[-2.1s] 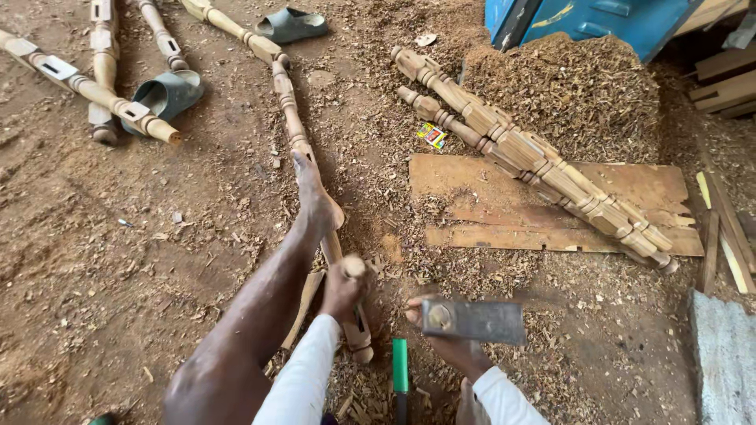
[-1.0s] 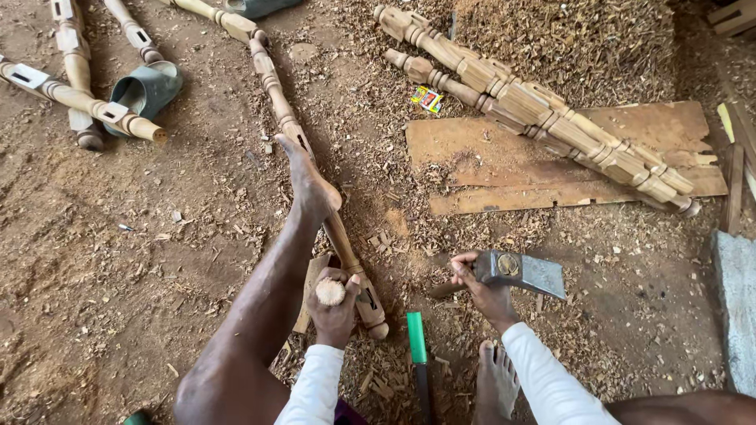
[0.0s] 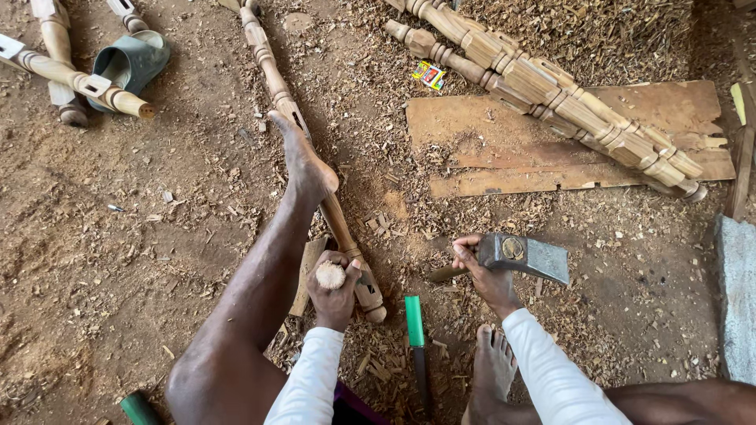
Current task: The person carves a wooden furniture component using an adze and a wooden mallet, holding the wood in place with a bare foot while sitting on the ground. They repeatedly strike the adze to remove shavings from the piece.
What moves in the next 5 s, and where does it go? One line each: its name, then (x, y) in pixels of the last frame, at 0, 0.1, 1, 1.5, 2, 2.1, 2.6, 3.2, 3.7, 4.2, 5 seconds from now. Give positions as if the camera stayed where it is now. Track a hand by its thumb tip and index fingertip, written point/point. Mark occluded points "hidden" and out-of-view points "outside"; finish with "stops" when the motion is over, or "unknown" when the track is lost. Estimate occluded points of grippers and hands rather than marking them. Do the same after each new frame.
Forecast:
steel adze with long handle: (517, 253) (516, 254) (516, 255) (515, 256) (470, 272) (446, 274) (391, 251) (411, 249) (417, 246) (419, 244) (393, 246)
chisel with thick dark green handle: (332, 277) (332, 278) (332, 278) (339, 281) (348, 277) (349, 273) (354, 272) (359, 272) (363, 268) (367, 266) hidden
left hand: (357, 261)/(349, 266) (357, 262)/(349, 267) (358, 261)/(350, 265) (365, 263)/(356, 268) (373, 262)/(365, 261) (373, 263)/(366, 259) (379, 260)/(366, 248) (381, 260)/(370, 247) (384, 263)/(372, 254) (387, 265)/(383, 256) (388, 266)/(384, 251)
right hand: (459, 251)/(455, 247) (457, 252)/(454, 248) (455, 250)/(453, 249) (454, 252)/(450, 250) (413, 264)/(411, 256) (403, 275)/(396, 260) (400, 263)/(403, 256) (393, 275)/(390, 239) (391, 260)/(387, 233) (401, 267)/(394, 236) (403, 274)/(401, 262)

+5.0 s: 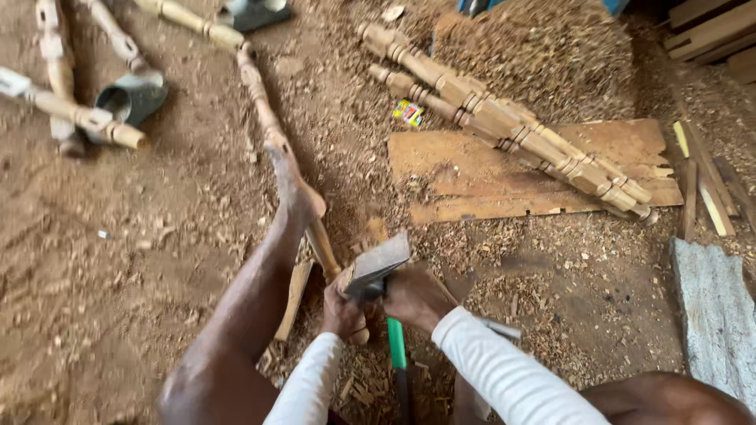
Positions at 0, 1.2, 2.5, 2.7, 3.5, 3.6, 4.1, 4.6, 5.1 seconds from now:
steel adze with long handle: (376, 266) (489, 267) (488, 268) (488, 266) (396, 286) (368, 291) (356, 277) (355, 288) (363, 270)
chisel with thick dark green handle: hidden (312, 294) (325, 297) (327, 298) hidden hidden hidden hidden hidden
left hand: (371, 284)/(368, 271) (338, 276)/(330, 280) (351, 280)/(346, 287) (354, 281)/(348, 288) (362, 289)/(360, 285) (362, 293)/(358, 285) (373, 292)/(362, 278) (363, 291)/(354, 282) (374, 289)/(368, 281)
right hand: (386, 292)/(384, 280) (438, 267)/(432, 258) (434, 266)/(430, 258) (435, 265)/(431, 256) (365, 289)/(354, 264) (374, 282)/(372, 276) (376, 282)/(381, 273) (383, 286)/(377, 279) (381, 283)/(384, 282)

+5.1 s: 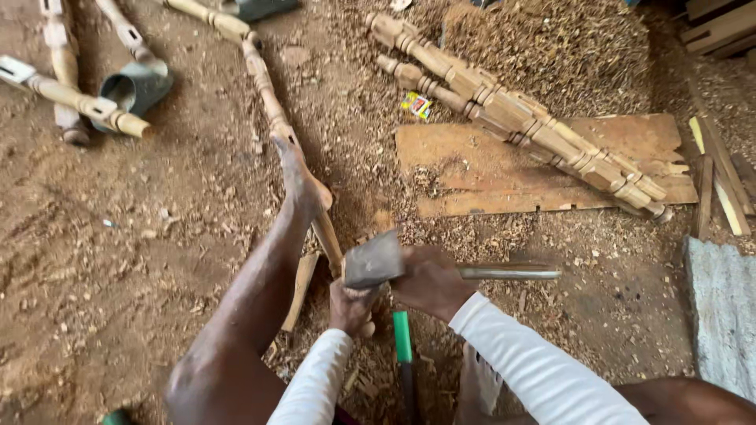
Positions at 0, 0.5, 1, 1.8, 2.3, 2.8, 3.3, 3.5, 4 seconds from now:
steel adze with long handle: (373, 262) (398, 249) (402, 265) (449, 268) (491, 269) (484, 265) stops
chisel with thick dark green handle: hidden hidden (347, 295) (337, 264) (319, 381) (366, 380) stops
chisel with bright green handle: (404, 358) (404, 358) (404, 358) (404, 358) (404, 358) (410, 333) (399, 310) (373, 273) (333, 273)
left hand: (382, 280)/(375, 272) (385, 285)/(373, 272) (372, 287)/(366, 274) (360, 262)/(356, 258) (337, 184)/(336, 182) (421, 311)/(394, 299) (412, 308)/(398, 292) (392, 273)/(387, 265) (354, 264)/(341, 251)
right hand: (391, 276)/(394, 275) (399, 265)/(401, 269) (397, 287)/(391, 288) (411, 271)/(398, 268) (439, 266)/(435, 260) (434, 262)/(430, 256) stops

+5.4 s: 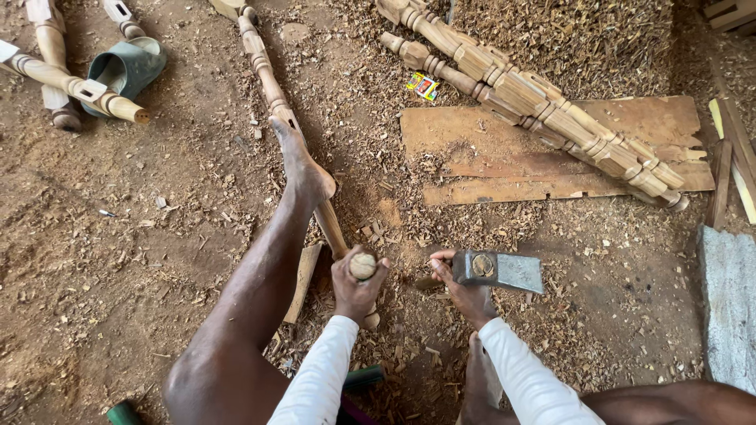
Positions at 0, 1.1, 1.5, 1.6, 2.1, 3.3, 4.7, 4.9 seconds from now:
steel adze with long handle: (491, 269) (362, 259) (373, 269) (370, 269) (389, 254) (490, 267) (371, 244) (398, 220)
chisel with bright green handle: (361, 269) hidden hidden hidden hidden (342, 265) hidden (359, 267)
left hand: (385, 257)/(377, 263) (382, 280)/(371, 267) (382, 280)/(378, 270) (382, 285)/(373, 273) (378, 267)/(376, 259) (358, 251)/(353, 251) (376, 255)/(374, 249) (379, 261)/(375, 259)
right hand: (435, 266)/(433, 260) (395, 268)/(403, 268) (401, 279)/(401, 278) (407, 273)/(410, 275) (406, 269)/(401, 260) (434, 265)/(432, 259) (397, 251)/(398, 250) (394, 255)/(393, 249)

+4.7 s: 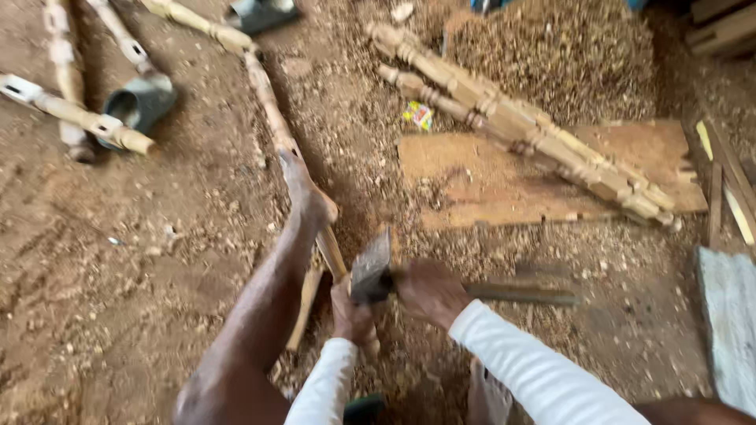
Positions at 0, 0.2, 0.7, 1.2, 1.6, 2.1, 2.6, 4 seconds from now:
steel adze with long handle: (373, 270) (399, 247) (418, 252) (444, 244) (396, 277) (474, 297) (477, 303) (495, 298)
chisel with bright green handle: hidden (362, 294) (363, 299) (360, 304) (348, 287) (361, 309) (348, 298) (397, 340)
left hand: (379, 282)/(377, 276) (382, 288)/(378, 285) (384, 298)/(377, 288) (382, 296)/(373, 284) (363, 280)/(362, 273) (382, 297)/(376, 293) (371, 284)/(364, 290) (429, 375)/(434, 354)
right hand: (399, 277)/(400, 276) (396, 281)/(395, 275) (398, 282)/(401, 278) (405, 270)/(407, 270) (411, 314)/(407, 301) (423, 303)/(418, 293) (424, 304)/(421, 300) (438, 296)/(435, 295)

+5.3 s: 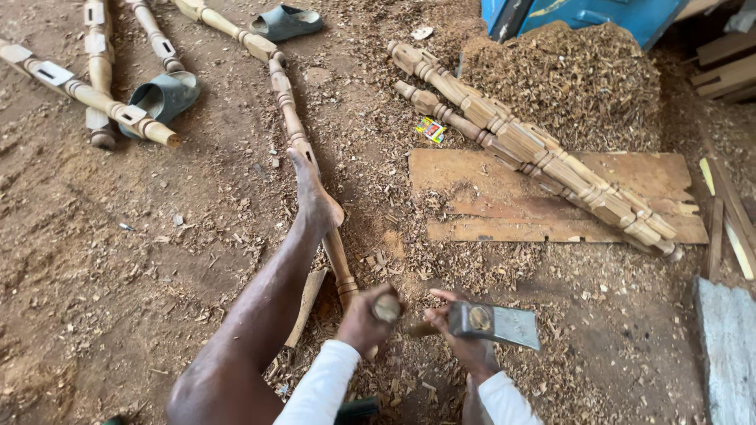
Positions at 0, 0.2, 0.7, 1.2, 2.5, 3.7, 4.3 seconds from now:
steel adze with long handle: (488, 322) (476, 327) (444, 301) (444, 303) (479, 304) (456, 292) (471, 305)
chisel with bright green handle: (383, 311) (370, 299) (369, 299) (360, 304) (347, 263) (352, 290) (377, 306)
left hand: (399, 316)/(401, 302) (392, 305)/(387, 290) (391, 308)/(387, 284) (383, 290)/(378, 295) (346, 226)/(343, 237) (305, 155)/(320, 174) (311, 139)/(314, 164)
right hand: (430, 312)/(432, 294) (418, 312)/(422, 279) (402, 305)/(392, 289) (404, 301)/(402, 293) (423, 285)/(422, 280) (407, 285)/(426, 276) (423, 285)/(421, 282)

